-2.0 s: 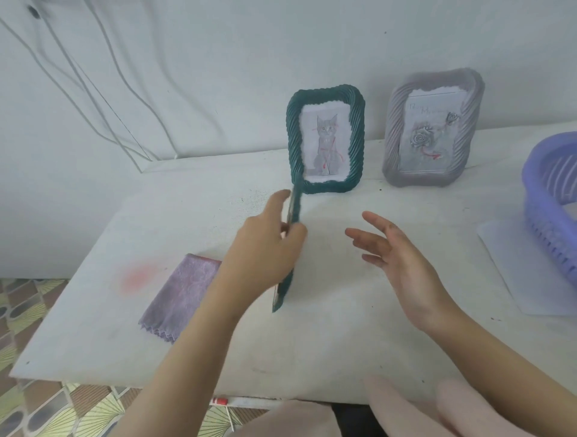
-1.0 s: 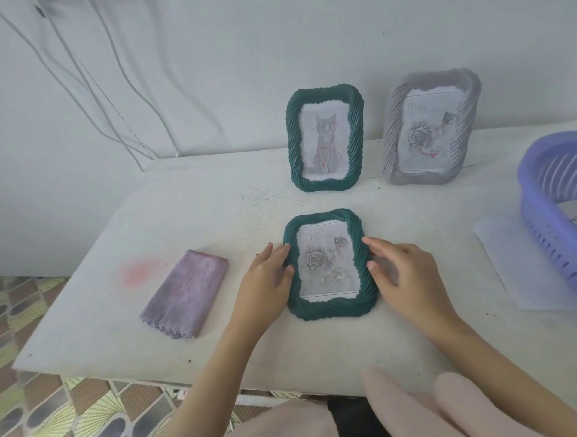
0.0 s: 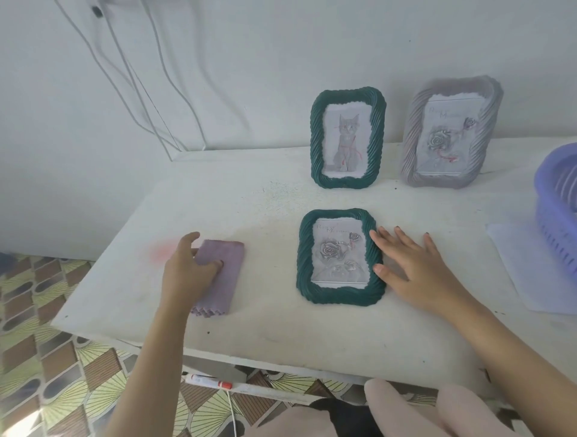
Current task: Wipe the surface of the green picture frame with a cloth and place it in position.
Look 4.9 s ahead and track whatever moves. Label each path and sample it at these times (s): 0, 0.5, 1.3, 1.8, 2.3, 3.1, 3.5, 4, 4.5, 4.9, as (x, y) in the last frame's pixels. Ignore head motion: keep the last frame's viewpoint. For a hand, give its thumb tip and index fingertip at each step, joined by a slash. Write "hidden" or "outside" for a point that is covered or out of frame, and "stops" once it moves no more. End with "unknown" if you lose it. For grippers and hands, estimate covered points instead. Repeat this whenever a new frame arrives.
folded purple cloth: (216, 277) (238, 270) (345, 255) (348, 257) (342, 241) (345, 236) (349, 246) (346, 244) (371, 266) (383, 254)
left hand: (215, 261)/(199, 233) (240, 258)/(230, 221) (319, 257)/(302, 215) (321, 287)/(312, 231) (315, 293)/(310, 230) stops
right hand: (374, 263)/(370, 226) (375, 261)/(372, 224) (356, 258)/(360, 215) (332, 279)/(337, 235) (322, 247)/(327, 215) (328, 235)/(327, 215) (330, 240)/(332, 219) (327, 243)/(326, 220) (349, 252)/(341, 239) (355, 244)/(349, 233)

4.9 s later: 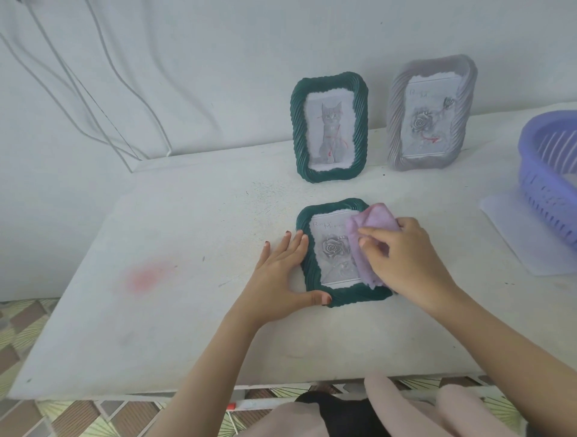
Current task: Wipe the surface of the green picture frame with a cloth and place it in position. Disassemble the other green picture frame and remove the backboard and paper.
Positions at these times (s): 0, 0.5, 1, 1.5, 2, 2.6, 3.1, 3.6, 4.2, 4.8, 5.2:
green picture frame with rose drawing: (343, 252) (343, 252) (345, 250) (334, 249) (303, 222) (240, 159) (225, 136) (229, 145) stops
green picture frame: (329, 127) (329, 127) (329, 127) (329, 127) (329, 127) (329, 127) (329, 127) (329, 127) (329, 127) (336, 154) (350, 168)
folded purple cloth: (373, 241) (441, 238) (459, 246) stops
white paper with cat drawing: (330, 130) (330, 130) (330, 130) (330, 130) (330, 130) (330, 130) (330, 130) (330, 130) (330, 130) (334, 155) (341, 168)
left hand: (333, 295)/(308, 229) (333, 296)/(307, 228) (330, 296)/(306, 227) (294, 254)/(298, 222) (267, 232)/(269, 193) (209, 173)/(181, 108) (195, 148)/(175, 85) (200, 154)/(184, 97) (293, 162)/(292, 114) (297, 190)/(293, 141) (318, 147)/(307, 97)
right hand: (363, 237)/(353, 226) (464, 232)/(443, 216) (377, 250)/(376, 211) (365, 252)/(363, 205) (346, 180)/(345, 149) (273, 104)/(259, 88) (247, 84)/(234, 76) (248, 101)/(241, 83) (356, 158)/(365, 120) (372, 172)/(383, 126) (364, 195)/(377, 142)

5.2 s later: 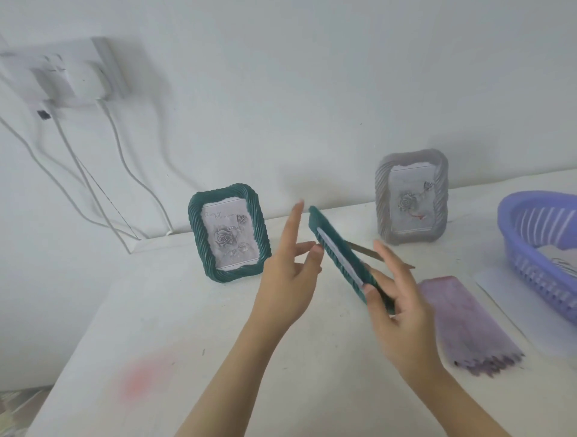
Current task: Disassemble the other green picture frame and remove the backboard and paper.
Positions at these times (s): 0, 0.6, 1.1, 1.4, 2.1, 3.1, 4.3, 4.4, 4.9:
green picture frame: (352, 260) (327, 293) (333, 333) (336, 338) (336, 339) (336, 338) (336, 337) (336, 337) (333, 342)
brown cardboard backboard: (365, 254) (329, 291) (331, 331) (332, 336) stops
left hand: (320, 243)/(308, 201) (290, 274)/(300, 253) (311, 311)/(298, 279) (316, 323)/(300, 286) (333, 356)/(291, 283) (331, 355)/(298, 288) (331, 354)/(298, 280) (330, 350)/(298, 285) (324, 404)/(313, 360)
right hand: (367, 285)/(375, 243) (369, 284)/(369, 253) (363, 323)/(364, 289) (363, 322)/(368, 284) (341, 347)/(344, 278) (338, 347)/(339, 279) (339, 347)/(340, 279) (343, 343)/(343, 276) (373, 395)/(360, 349)

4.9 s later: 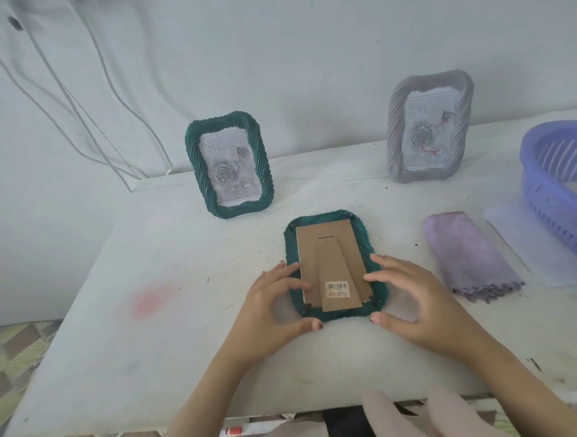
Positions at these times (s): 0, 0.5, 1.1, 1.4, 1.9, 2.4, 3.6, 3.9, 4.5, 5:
brown cardboard backboard: (333, 264) (333, 264) (333, 264) (333, 264) (333, 264) (330, 266) (329, 257) (329, 257) (326, 257) (306, 246)
left hand: (323, 321)/(314, 285) (318, 320)/(312, 303) (321, 319)/(317, 302) (315, 312)/(317, 313) (335, 297)/(292, 245) (336, 303)/(297, 246) (330, 305)/(328, 263) (325, 303)/(326, 262) (323, 304)/(321, 268) (301, 293)/(293, 249)
right hand: (370, 314)/(360, 276) (371, 319)/(369, 301) (370, 314)/(370, 306) (371, 315)/(371, 314) (359, 259)/(364, 232) (353, 254)/(351, 235) (367, 256)/(357, 239) (366, 259)/(357, 240) (364, 261)/(358, 239) (374, 260)/(359, 241)

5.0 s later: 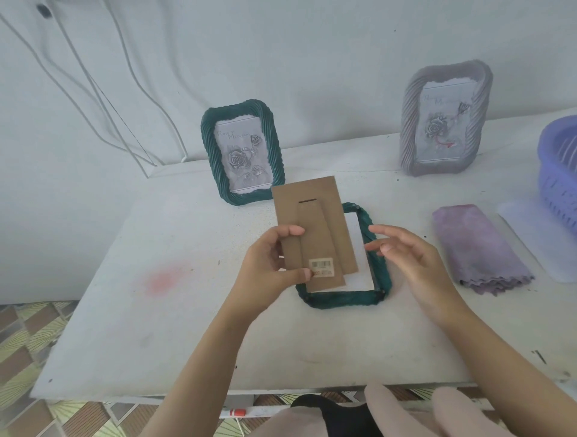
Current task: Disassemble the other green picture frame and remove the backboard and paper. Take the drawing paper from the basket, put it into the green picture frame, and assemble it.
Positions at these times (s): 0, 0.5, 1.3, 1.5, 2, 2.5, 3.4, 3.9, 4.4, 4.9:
brown cardboard backboard: (315, 232) (244, 265) stops
white paper with cat drawing: (353, 261) (353, 261) (346, 236) (372, 227) (540, 191) outside outside outside stops
purple plastic basket: (562, 171) (562, 171) (562, 171) (562, 171) (562, 171) outside outside (575, 200) stops
left hand: (309, 277)/(302, 235) (236, 297)/(238, 258) (293, 266)/(302, 240) (336, 248)/(343, 231) (421, 225)/(433, 200) (527, 234)/(532, 206) (547, 235)/(535, 210) (531, 236)/(527, 217) outside outside
right hand: (381, 247)/(367, 229) (353, 261)/(355, 240) (365, 250)/(365, 231) (383, 249)/(387, 225) outside outside outside outside outside outside

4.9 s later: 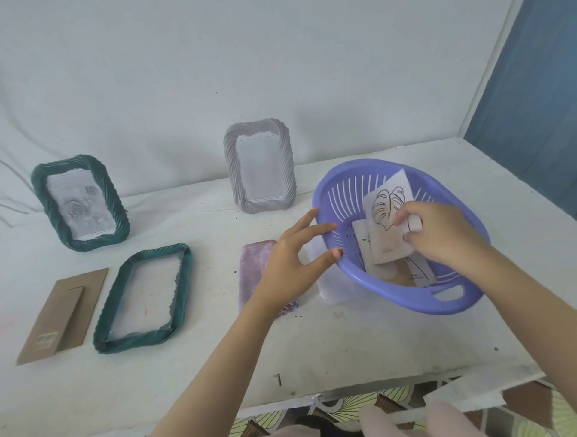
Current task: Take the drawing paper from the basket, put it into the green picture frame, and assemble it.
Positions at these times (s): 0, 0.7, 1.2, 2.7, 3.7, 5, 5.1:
brown cardboard backboard: (64, 315) (64, 315) (64, 315) (64, 315) (64, 315) (45, 310) (42, 301)
paper with leaf drawing: (389, 217) (214, 226) (143, 278) (136, 296) stops
left hand: (343, 251)/(342, 225) (204, 236)/(209, 217) (131, 272)/(137, 250) (125, 292)/(122, 271) (113, 310)/(121, 280) (51, 299)/(46, 277) (43, 291)/(35, 268)
right hand: (413, 232)/(394, 223) (242, 271)/(228, 272) (181, 270)/(170, 262) (165, 287)/(166, 264) (164, 297)/(166, 276) (151, 290)/(163, 278) (150, 291)/(162, 279)

